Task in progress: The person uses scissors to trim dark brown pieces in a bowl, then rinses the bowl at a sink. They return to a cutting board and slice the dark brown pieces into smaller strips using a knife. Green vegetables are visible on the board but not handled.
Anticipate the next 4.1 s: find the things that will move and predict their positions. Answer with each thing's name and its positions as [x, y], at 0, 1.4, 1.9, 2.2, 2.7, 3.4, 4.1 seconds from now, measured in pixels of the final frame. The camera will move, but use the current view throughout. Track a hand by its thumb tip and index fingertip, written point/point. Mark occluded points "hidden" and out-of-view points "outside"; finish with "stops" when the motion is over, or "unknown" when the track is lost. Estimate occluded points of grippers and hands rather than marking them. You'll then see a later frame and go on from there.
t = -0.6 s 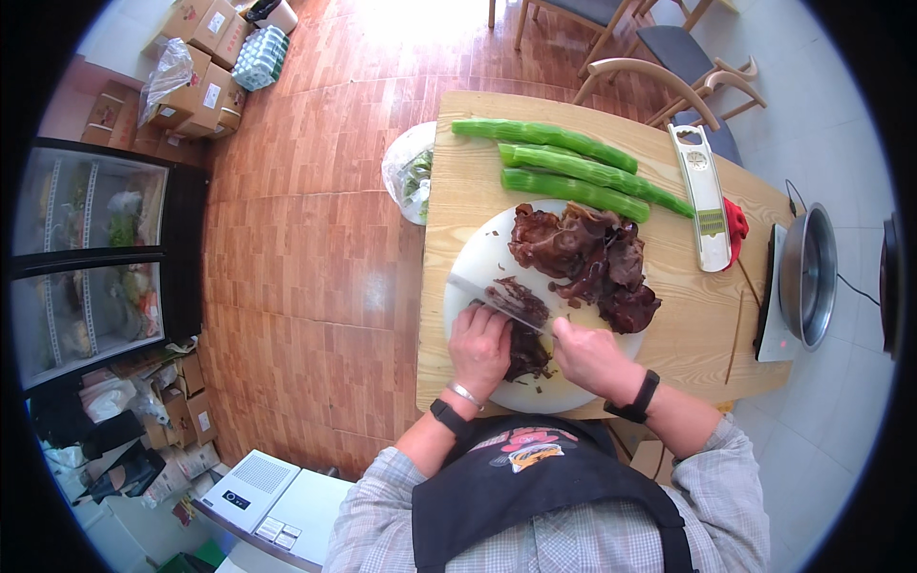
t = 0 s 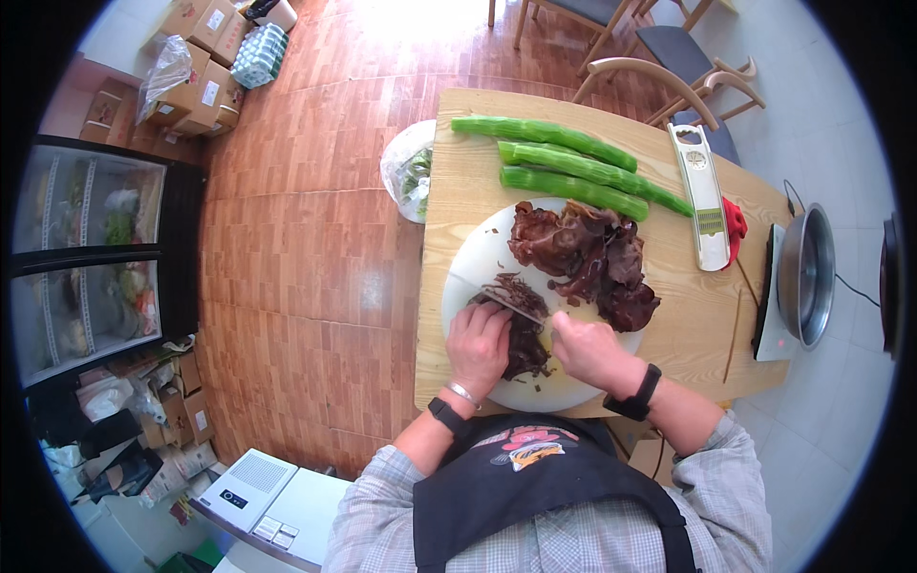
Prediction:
steel cleaver knife: [502, 301] [498, 305] [520, 317] [518, 298] [502, 302] [510, 292] [500, 307]
right hand: [561, 339]/[564, 330] [561, 346]/[566, 339] [578, 356]/[583, 348] [568, 343]/[574, 336] stops

